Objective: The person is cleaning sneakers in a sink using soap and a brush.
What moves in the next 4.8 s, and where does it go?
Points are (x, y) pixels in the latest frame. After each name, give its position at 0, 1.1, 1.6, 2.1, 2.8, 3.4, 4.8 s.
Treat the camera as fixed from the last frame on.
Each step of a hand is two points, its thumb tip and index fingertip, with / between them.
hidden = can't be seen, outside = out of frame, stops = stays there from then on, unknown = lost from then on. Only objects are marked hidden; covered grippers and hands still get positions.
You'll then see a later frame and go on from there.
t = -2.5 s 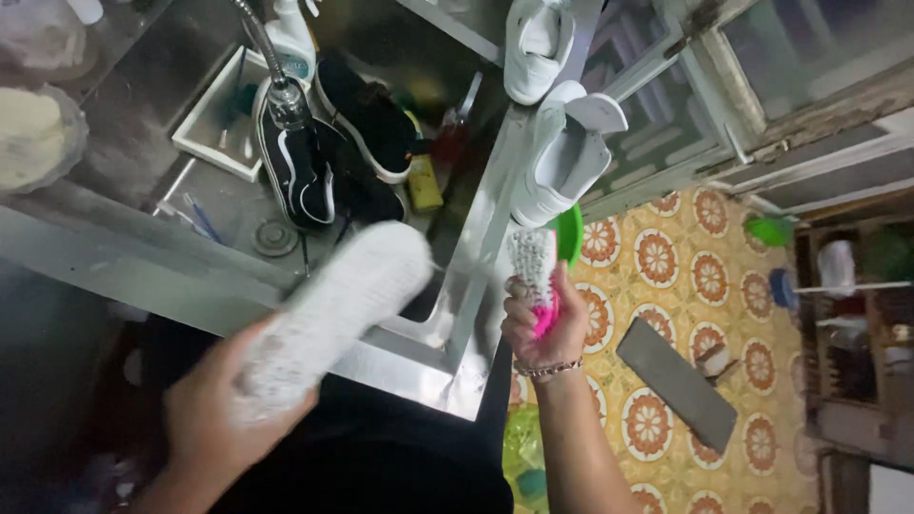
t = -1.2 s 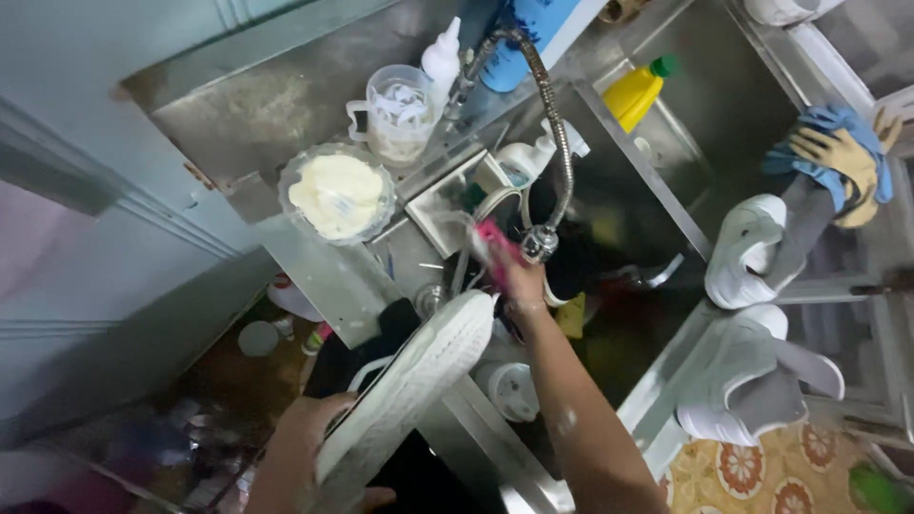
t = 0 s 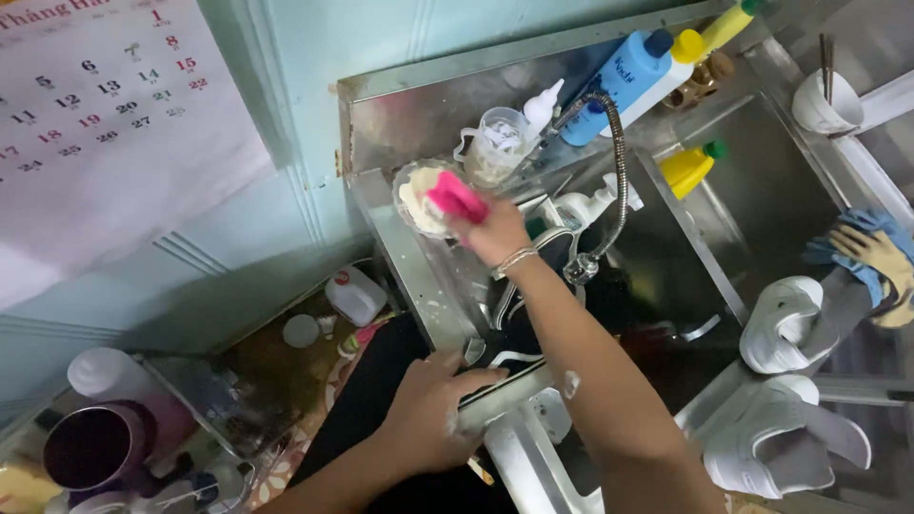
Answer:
black sneaker with white sole: (500, 388) (594, 449) (592, 467) (590, 469) (595, 470) (593, 467) (565, 474)
pink scrub brush: (456, 198) (606, 490) outside outside (648, 504) (646, 504) outside
left hand: (482, 429)/(500, 377) (562, 497)/(594, 452) (549, 506)/(600, 436) (546, 506)/(593, 435) (546, 506)/(599, 437) (547, 508)/(595, 434) (507, 500)/(568, 441)
right hand: (449, 223)/(459, 199) (584, 495)/(618, 469) outside/(641, 504) outside/(610, 507) (610, 503)/(629, 509) (608, 505)/(622, 510) outside

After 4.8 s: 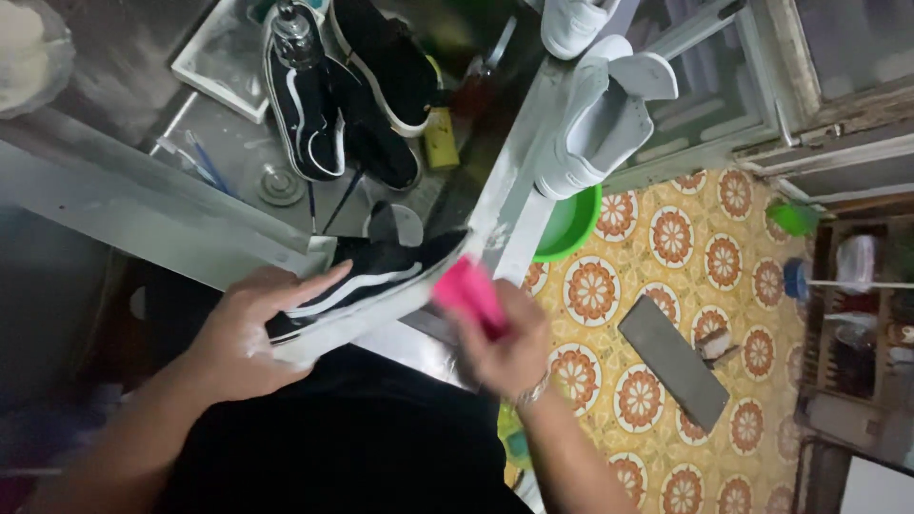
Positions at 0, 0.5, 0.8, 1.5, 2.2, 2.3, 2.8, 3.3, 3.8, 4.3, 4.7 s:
pink scrub brush: (468, 296) (503, 265) (484, 281) (494, 273) (447, 314) (495, 271) (451, 310) (510, 266) (481, 294) (500, 276) (482, 308)
left hand: (317, 355)/(345, 261) (313, 358)/(343, 261) (314, 361)/(348, 257) (319, 349)/(332, 269) (321, 348)/(336, 273) (323, 348)/(339, 271) (324, 350)/(340, 274) (324, 343)/(342, 273) (329, 354)/(342, 283) (335, 363)/(341, 280) (329, 356)/(339, 280)
right hand: (461, 306)/(477, 297) (468, 287)/(486, 282) (466, 289)/(488, 277) (469, 290)/(490, 281) (452, 307)/(475, 296) (466, 293)/(488, 285) (453, 303)/(475, 290) (472, 289)/(489, 273) (472, 296)/(485, 278) (483, 292)/(494, 279) (478, 303)/(491, 287)

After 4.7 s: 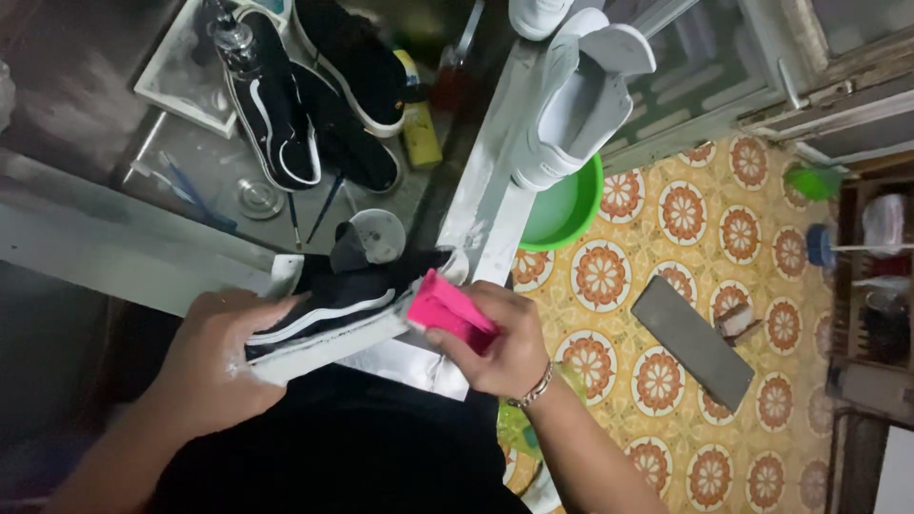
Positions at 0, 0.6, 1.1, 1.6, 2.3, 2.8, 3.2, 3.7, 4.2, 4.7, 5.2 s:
black sneaker with white sole: (346, 314) (342, 313) (342, 308) (352, 290) (372, 282) (360, 280) (339, 272) (349, 269) (338, 268) (346, 270) (410, 295)
pink scrub brush: (450, 313) (449, 303) (488, 271) (529, 279) (561, 304) (560, 281) (509, 305) (556, 289) (468, 375) (541, 298) (540, 290)
left hand: (295, 375)/(300, 295) (295, 375)/(299, 295) (290, 376)/(300, 296) (304, 375)/(318, 240) (450, 335)/(471, 288) (473, 324)/(480, 284) (459, 325)/(472, 285) (445, 337)/(460, 286) (464, 336)/(462, 302) (471, 330)/(471, 283) (463, 332)/(436, 284)
right hand: (445, 308)/(459, 289) (446, 306)/(456, 279) (452, 297)/(465, 276) (529, 269)/(521, 255) (573, 307)/(564, 274) (539, 290)/(560, 266) (525, 292)/(542, 271) (528, 306)/(547, 273) (504, 340)/(513, 307) (519, 300)/(541, 273) (504, 299)/(552, 244)

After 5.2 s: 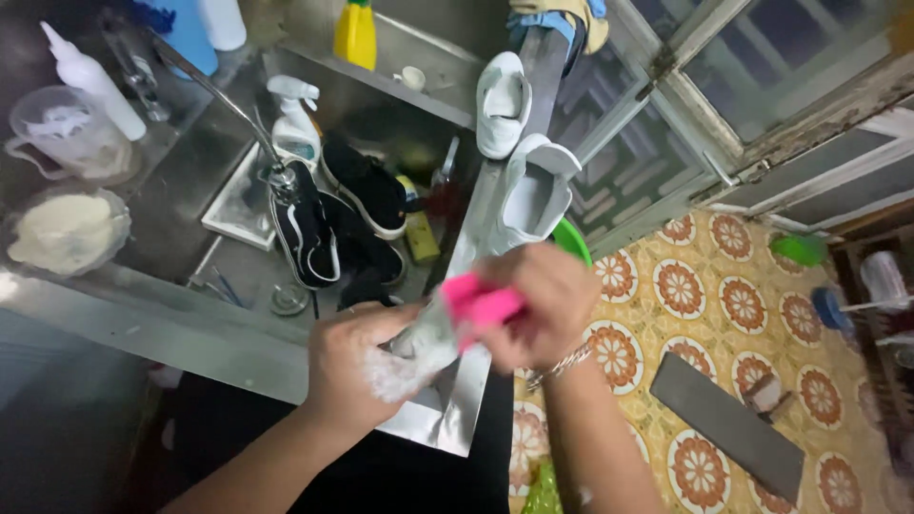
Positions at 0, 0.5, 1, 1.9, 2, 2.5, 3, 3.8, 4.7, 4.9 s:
black sneaker with white sole: (400, 331) (365, 326) (351, 333) (346, 318) (345, 331) (331, 332) (321, 350) (301, 353) (278, 365) (274, 368)
pink scrub brush: (478, 307) (407, 303) (405, 295) (350, 390) (405, 328) (350, 388) (373, 343) (324, 402) (331, 353) (320, 370)
left hand: (439, 357)/(418, 323) (412, 347)/(398, 312) (388, 354)/(371, 321) (384, 387)/(369, 350) (376, 384)/(364, 350) (348, 406)/(337, 383) (334, 424)/(328, 385) (311, 431)/(291, 415) (283, 452)/(270, 428) (272, 464)/(261, 424)
right hand: (454, 313)/(484, 279) (395, 311)/(425, 268) (381, 313)/(406, 272) (369, 356)/(386, 330) (385, 345)/(407, 319) (352, 370)/(367, 337) (353, 363)/(370, 332) (328, 385)/(334, 356) (308, 372)/(321, 347) (306, 367)/(323, 348)

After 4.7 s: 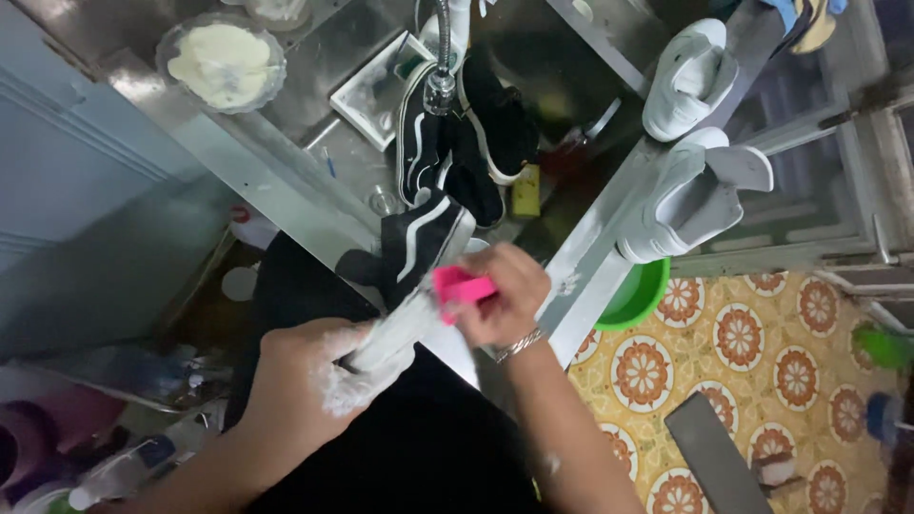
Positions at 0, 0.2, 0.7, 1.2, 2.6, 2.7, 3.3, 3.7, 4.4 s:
black sneaker with white sole: (407, 283) (401, 284) (377, 301) (365, 281) (354, 268) (357, 271) (367, 271) (374, 272) (374, 269)
pink scrub brush: (461, 291) (443, 303) (478, 248) (512, 198) (434, 141) (490, 209) (454, 264) (496, 235) (447, 268)
left hand: (391, 370)/(384, 341) (378, 376)/(377, 334) (335, 395)/(333, 345) (298, 378)/(299, 340) (316, 360)/(301, 308) (312, 367)/(294, 303) (318, 349)/(301, 297) (311, 345)/(307, 295) (317, 350)/(305, 313)
right hand: (434, 302)/(453, 281) (430, 295)/(451, 282) (462, 250)/(478, 239) (525, 163)/(518, 183) (438, 153)/(431, 128) (474, 210)/(477, 188) (439, 282)/(455, 263) (470, 254)/(482, 249) (453, 267)/(470, 254)

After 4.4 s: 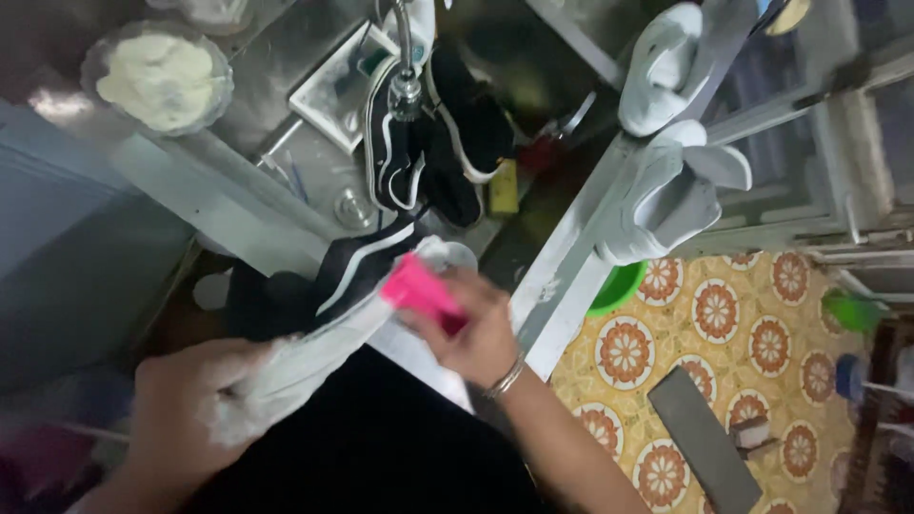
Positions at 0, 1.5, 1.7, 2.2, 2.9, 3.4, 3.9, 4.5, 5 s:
black sneaker with white sole: (343, 300) (371, 293) (387, 285) (393, 276) (386, 281) (397, 272) (399, 271) (353, 281) (383, 283)
pink scrub brush: (421, 293) (442, 296) (429, 335) (413, 346) (447, 302) (446, 322) (410, 353) (441, 257) (518, 248)
left hand: (286, 394)/(271, 354) (338, 381)/(322, 337) (375, 360)/(363, 328) (380, 356)/(370, 334) (383, 360)/(368, 312) (388, 351)/(379, 327) (385, 355)/(378, 315) (324, 365)/(315, 312) (359, 369)/(354, 320)
right hand: (427, 291)/(444, 276) (410, 326)/(429, 317) (410, 346)/(428, 321) (411, 344)/(428, 331) (421, 337)/(436, 321) (418, 355)/(432, 331) (411, 343)/(427, 328) (431, 270)/(442, 263) (486, 266)/(509, 256)

